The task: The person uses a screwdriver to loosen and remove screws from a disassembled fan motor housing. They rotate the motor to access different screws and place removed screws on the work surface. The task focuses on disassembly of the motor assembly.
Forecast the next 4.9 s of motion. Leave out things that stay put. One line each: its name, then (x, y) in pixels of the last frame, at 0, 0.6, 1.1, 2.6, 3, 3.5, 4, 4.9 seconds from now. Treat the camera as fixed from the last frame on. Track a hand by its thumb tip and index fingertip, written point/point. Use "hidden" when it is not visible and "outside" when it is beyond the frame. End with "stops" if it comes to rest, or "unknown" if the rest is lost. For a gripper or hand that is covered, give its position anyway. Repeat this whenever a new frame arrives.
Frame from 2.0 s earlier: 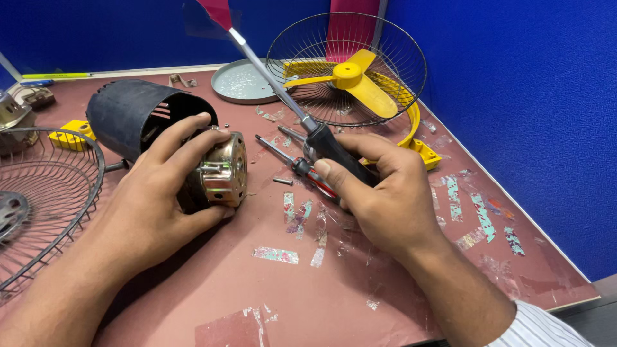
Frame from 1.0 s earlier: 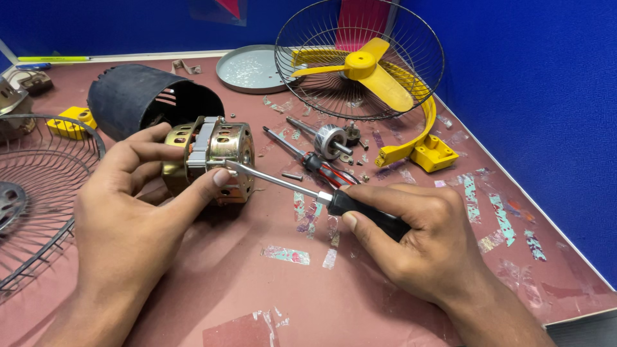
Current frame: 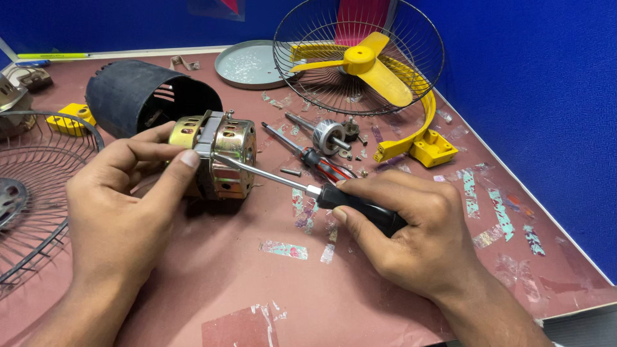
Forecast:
left hand: (186, 154)/(181, 149) (183, 156)/(186, 145) (182, 155)/(188, 144) (175, 161)/(176, 149) (175, 157)/(177, 140) (171, 156)/(173, 139) (179, 164)/(181, 150) (201, 181)/(173, 159)

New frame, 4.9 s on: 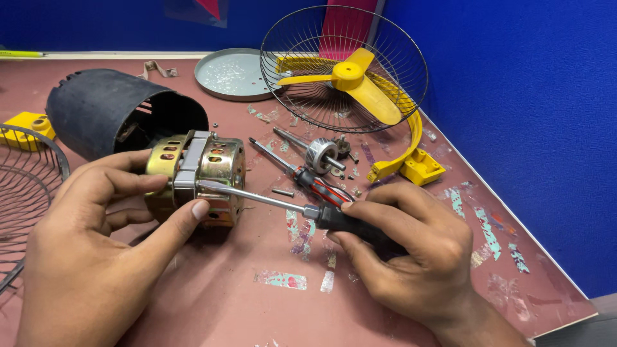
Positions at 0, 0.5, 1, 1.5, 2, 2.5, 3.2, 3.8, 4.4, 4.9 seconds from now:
black-handled flathead screwdriver: (309, 211) (316, 213) (308, 217) (313, 233) (301, 229) (308, 239) (311, 232) (305, 234) (309, 229) (324, 230)
brass-coloured fan motor: (196, 180) (199, 178) (197, 185) (202, 196) (188, 193) (188, 196) (196, 195) (183, 193) (193, 201) (202, 197)
left hand: (193, 209)/(161, 185) (195, 206)/(160, 170) (202, 209)/(164, 189) (208, 196)/(163, 190) (194, 195)/(158, 189) (191, 210)/(160, 199) (202, 202)/(165, 195) (188, 206)/(154, 189) (205, 224)/(167, 201) (205, 217)/(170, 189)
right hand: (341, 233)/(354, 206) (345, 240)/(357, 210) (335, 247)/(348, 214) (344, 261)/(352, 233) (331, 260)/(341, 231) (339, 276)/(349, 241) (340, 265)/(350, 229) (331, 265)/(339, 230) (339, 260)/(350, 225) (357, 256)/(363, 227)

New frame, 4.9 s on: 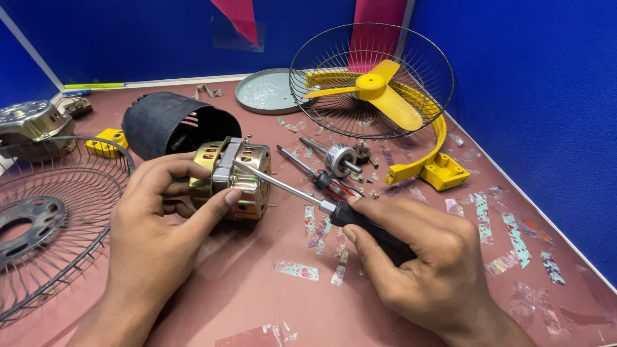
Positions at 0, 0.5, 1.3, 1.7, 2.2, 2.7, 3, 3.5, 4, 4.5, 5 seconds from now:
black-handled flathead screwdriver: (326, 206) (322, 217) (322, 219) (323, 216) (323, 209) (340, 195) (340, 192) (343, 185) (364, 167) (376, 160) (382, 161)
left hand: (231, 195)/(206, 172) (231, 196)/(207, 171) (231, 196)/(211, 171) (230, 197)/(213, 168) (234, 202)/(197, 151) (261, 184)/(194, 119) (258, 171)/(214, 129) (265, 161)/(220, 144) (284, 41)/(276, 30) (251, 135)/(258, 129) (253, 138)/(254, 130)
right hand: (354, 230)/(360, 205) (350, 241)/(351, 215) (351, 236)/(345, 215) (353, 239)/(350, 215) (351, 239)/(353, 208) (358, 228)/(368, 195) (360, 224)/(370, 191) (362, 218)/(371, 185) (374, 202)/(389, 171) (385, 193)/(400, 162) (392, 195)/(405, 165)

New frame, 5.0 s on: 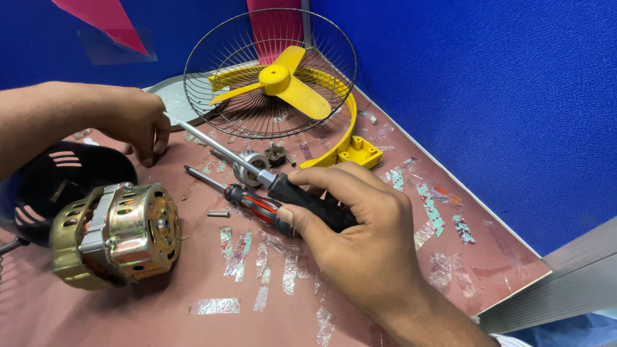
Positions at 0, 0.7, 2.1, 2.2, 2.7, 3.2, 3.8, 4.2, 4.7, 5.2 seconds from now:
black-handled flathead screwdriver: (265, 178) (256, 176) (239, 190) (232, 199) (233, 210) (223, 249) stops
small metal nut: (154, 160) (104, 104) outside outside outside (27, 250) (32, 257) (48, 255) (43, 255) (50, 254)
left hand: (154, 164)/(155, 154) (103, 103)/(104, 89) outside outside (54, 234)/(27, 208) (37, 259)/(10, 248) (46, 261)/(17, 249) (54, 264)/(24, 251) (49, 261)/(20, 249) (50, 261)/(18, 249)
right hand: (286, 212)/(290, 176) (278, 214)/(286, 177) (266, 224)/(265, 174) (261, 228)/(254, 183) (269, 232)/(252, 197) (261, 268)/(234, 238) (265, 268)/(239, 235) (268, 269)/(239, 238) (263, 267)/(238, 239) (262, 264)/(235, 237)

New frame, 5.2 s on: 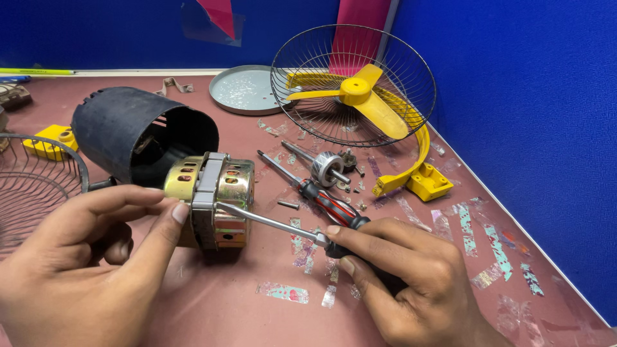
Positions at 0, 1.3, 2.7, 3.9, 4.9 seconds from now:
black-handled flathead screwdriver: (320, 240) (326, 253) (316, 236) (313, 239) (313, 241)
brass-coloured fan motor: (208, 200) (202, 198) (201, 198) (185, 204) (201, 198)
left hand: (171, 207)/(150, 190) (174, 216)/(163, 200) (229, 223)/(157, 186) (180, 227)/(135, 216) (194, 210)/(149, 193)
right hand: (350, 262)/(334, 229) (361, 268)/(340, 251) (341, 266)/(334, 225) (343, 269)/(339, 232) (338, 271)/(330, 228)

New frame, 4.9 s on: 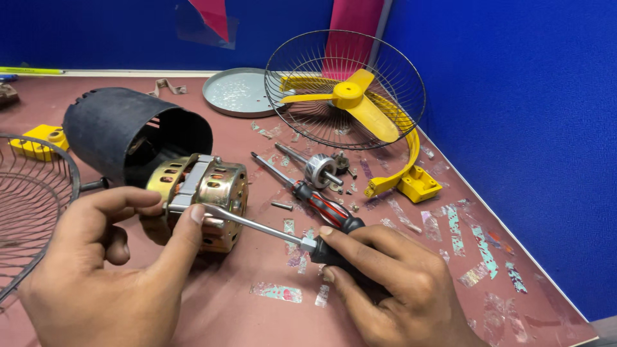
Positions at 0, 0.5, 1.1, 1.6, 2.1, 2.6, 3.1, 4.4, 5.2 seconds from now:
black-handled flathead screwdriver: (308, 245) (305, 243) (304, 247) (311, 247) (320, 267) (313, 273) (304, 261) (307, 247) (309, 250)
left hand: (188, 215)/(142, 198) (189, 214)/(148, 200) (190, 217)/(146, 203) (186, 217)/(140, 197) (185, 222)/(140, 198) (188, 223)/(136, 199) (192, 216)/(131, 192) (194, 213)/(139, 198) (193, 214)/(138, 198)
right hand: (332, 275)/(325, 232) (330, 273)/(323, 231) (332, 274)/(324, 236) (339, 283)/(331, 235) (348, 282)/(339, 293) (340, 301)/(327, 276) (329, 302)/(318, 247) (332, 277)/(328, 233) (330, 275)/(330, 233)

